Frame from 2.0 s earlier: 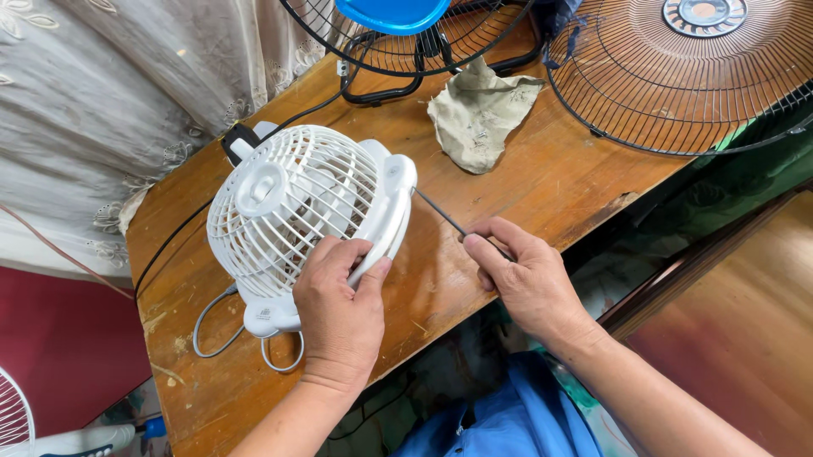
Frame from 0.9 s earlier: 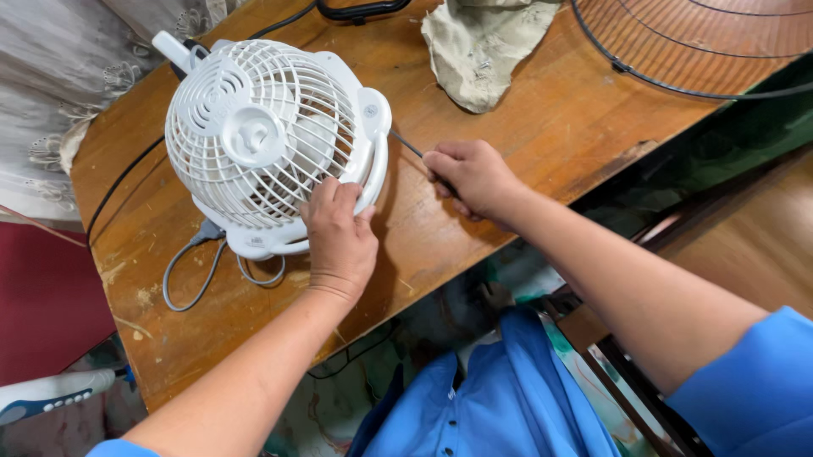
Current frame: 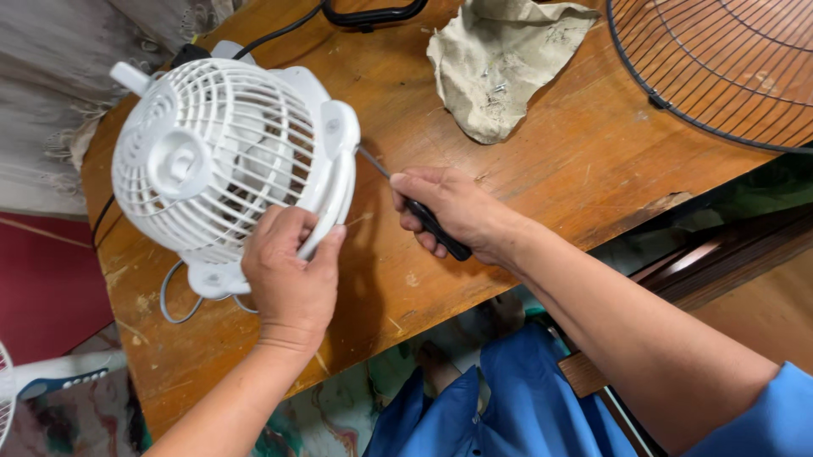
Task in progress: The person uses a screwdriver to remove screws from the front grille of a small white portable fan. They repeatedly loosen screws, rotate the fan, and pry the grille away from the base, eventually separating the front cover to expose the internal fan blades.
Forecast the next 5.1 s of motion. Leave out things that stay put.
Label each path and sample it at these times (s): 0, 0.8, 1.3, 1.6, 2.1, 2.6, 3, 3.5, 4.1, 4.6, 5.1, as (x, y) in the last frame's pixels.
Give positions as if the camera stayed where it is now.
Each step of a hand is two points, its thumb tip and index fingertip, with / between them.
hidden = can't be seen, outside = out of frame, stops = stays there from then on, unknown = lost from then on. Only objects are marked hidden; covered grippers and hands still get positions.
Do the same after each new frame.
small white portable fan: (235, 171) (252, 184) (252, 191) (253, 189) (246, 172) (242, 191) (228, 215) (244, 196) (252, 196) (246, 206) (252, 206)
black-handled screwdriver: (414, 206) (409, 166) (397, 166) (404, 163) (407, 179) (423, 186) (368, 182) (404, 217) (414, 209) (418, 183) (412, 177)
left hand: (339, 234)/(319, 237) (174, 95)/(112, 82) (175, 109)/(134, 99) (176, 109)/(145, 100) (326, 159)/(314, 161) (364, 210)/(341, 223) (358, 214)/(341, 225) (365, 193)/(344, 213) (383, 172)/(360, 205) (368, 204)/(349, 217) (383, 184)/(363, 201)
right hand: (399, 180)/(400, 204) (402, 164)/(408, 187) (401, 171)/(404, 177) (404, 166)/(401, 170) (396, 175)/(393, 192) (394, 175)/(381, 190) (384, 191)/(380, 188) (361, 172)/(361, 187) (382, 176)/(390, 184) (367, 178)/(363, 173) (375, 158)/(369, 169)

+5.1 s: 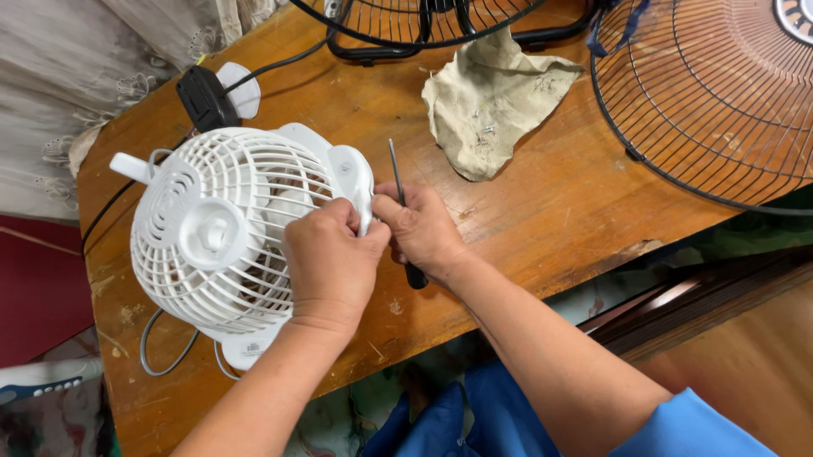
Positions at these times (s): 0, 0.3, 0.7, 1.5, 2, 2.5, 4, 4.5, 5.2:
small white portable fan: (248, 237) (251, 243) (263, 227) (248, 230) (145, 243) (185, 250) (237, 199) (225, 197) (186, 233)
black-handled screwdriver: (405, 218) (413, 234) (427, 224) (318, 317) (195, 213) (351, 264) (339, 118) (341, 122) (293, 57)
left hand: (377, 224)/(356, 239) (378, 218)/(361, 228) (396, 204)/(389, 208) (282, 312)/(282, 309) (145, 295)/(107, 250) (281, 288)/(266, 290) (223, 47)/(192, 74) (229, 54)/(194, 69) (150, 120)/(135, 148)
right hand: (372, 198)/(364, 207) (379, 199)/(373, 209) (402, 199)/(395, 188) (317, 332)/(322, 311) (183, 254)/(216, 254) (302, 194)/(309, 213) (244, 63)/(265, 80) (251, 65)/(273, 80) (286, 80)/(298, 46)

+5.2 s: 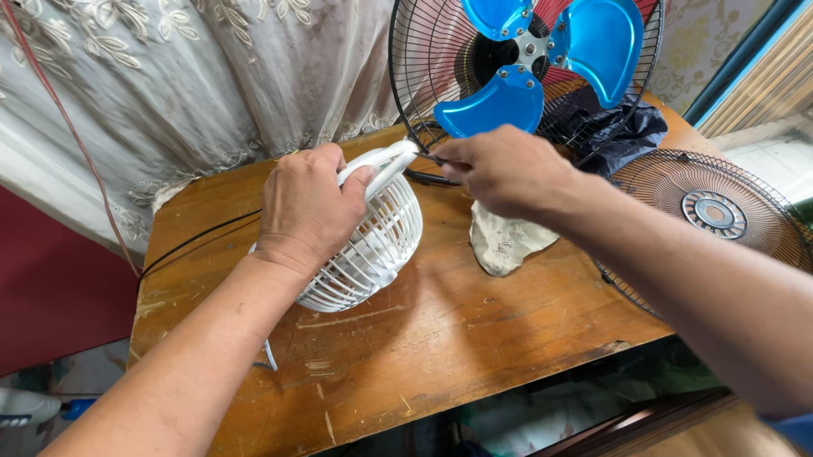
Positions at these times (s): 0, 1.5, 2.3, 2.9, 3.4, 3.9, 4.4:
small white portable fan: (358, 235) (310, 234) (315, 245) (329, 234) (334, 228) (308, 243) (297, 236)
black-handled screwdriver: (445, 161) (501, 285) (409, 243) (419, 213) (437, 214) (472, 249) (444, 273)
light blue plastic trim piece: hidden (225, 259) (254, 332) (252, 274) (252, 255) hidden hidden
left hand: (368, 168)/(341, 179) (407, 265)/(384, 265) (368, 219)/(337, 250) (378, 182)/(342, 208) (397, 180)/(359, 194) (276, 164)/(266, 196) (207, 146)/(217, 170)
right hand: (444, 170)/(442, 157) (447, 257)/(439, 269) (380, 196)/(380, 220) (392, 182)/(390, 203) (405, 175)/(402, 195) (430, 211)/(427, 224) (402, 245)/(398, 247)

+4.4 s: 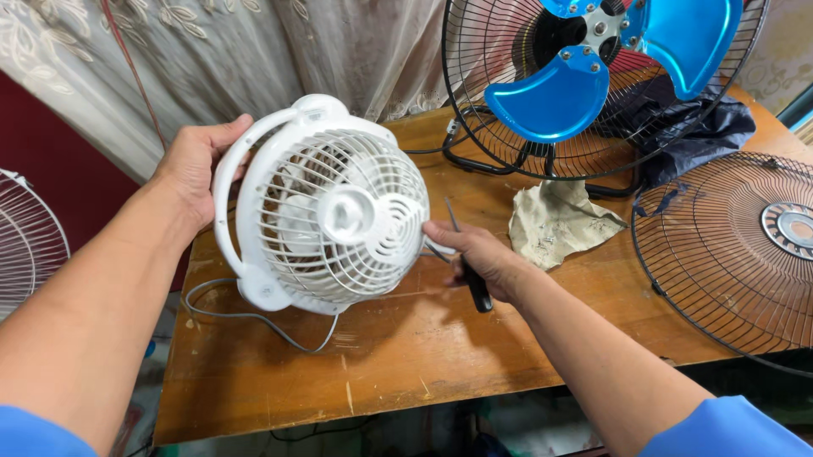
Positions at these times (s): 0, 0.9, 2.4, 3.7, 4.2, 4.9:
small white portable fan: (324, 209) (335, 211) (340, 268) (348, 262) stops
black-handled screwdriver: (467, 260) (481, 227) (469, 316) (461, 259) (456, 248) (460, 233)
left hand: (243, 115)/(251, 139) (240, 154)/(274, 169) (283, 257)/(258, 227) (399, 267)/(377, 204) stops
right hand: (426, 227)/(424, 229) (439, 216)/(447, 220) (463, 318)/(465, 318) (471, 244)/(469, 267) (451, 237)/(462, 250) (460, 230)/(462, 199)

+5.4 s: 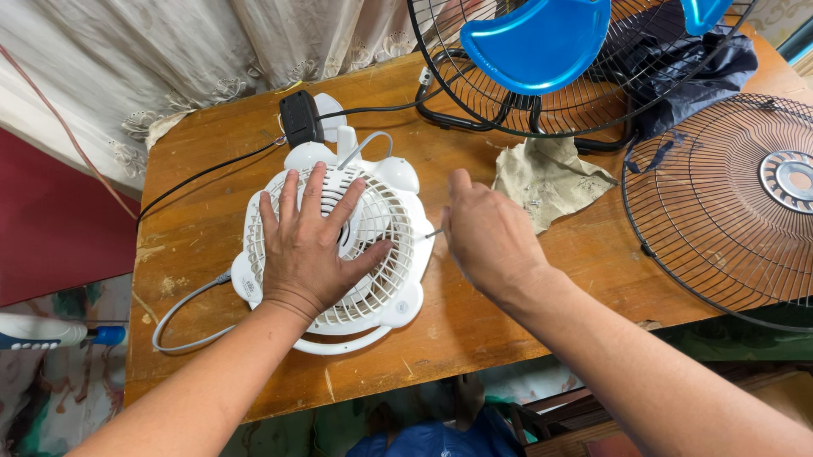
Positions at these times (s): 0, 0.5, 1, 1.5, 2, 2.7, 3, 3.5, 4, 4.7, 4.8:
black-handled screwdriver: (441, 230) (437, 228) (443, 220) (447, 226) (447, 220) (440, 213) (442, 212) (445, 207) (438, 222) (450, 230) (454, 240)
right hand: (447, 207)/(461, 197) (437, 197)/(464, 188) (431, 227)/(454, 196) (451, 234)/(451, 202) (448, 225)/(445, 205) (425, 223)/(435, 201) (423, 219)/(441, 196) (452, 212)/(440, 179) (435, 219)/(432, 190) (462, 231)/(459, 229) (468, 239)/(468, 241)

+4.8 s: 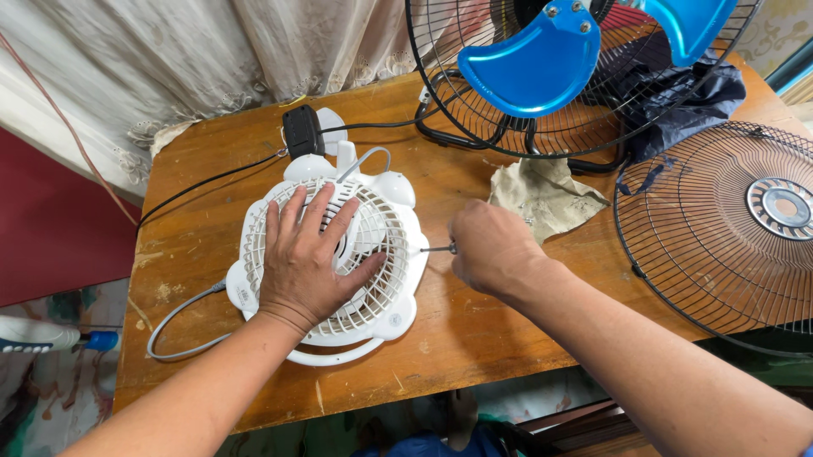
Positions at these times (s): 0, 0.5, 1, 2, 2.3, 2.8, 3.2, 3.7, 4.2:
small white portable fan: (328, 256) (337, 256) (358, 249) (301, 234) (296, 230) (247, 215) (224, 212) (242, 216) (242, 226)
black-handled screwdriver: (450, 249) (459, 253) (465, 251) (441, 224) (428, 216) (446, 224) (406, 223) (365, 233) (363, 232)
light blue plastic trim piece: hidden hidden hidden (411, 265) (406, 257) (406, 245) (374, 215) (319, 231) (311, 239)
left hand: (383, 258)/(354, 202) (386, 259)/(357, 203) (366, 155)/(351, 141) (246, 150)/(240, 131) (234, 146)/(229, 126) (155, 143)/(160, 127) (132, 145)/(144, 130) (121, 155)/(131, 139) (125, 162)/(134, 145)
right hand: (463, 247)/(464, 249) (456, 262)/(462, 259) (452, 229)/(436, 233) (426, 218)/(420, 232) (417, 206)/(408, 230) (446, 189)/(436, 210) (371, 228)/(378, 223) (332, 238)/(327, 235) (321, 247)/(323, 226)

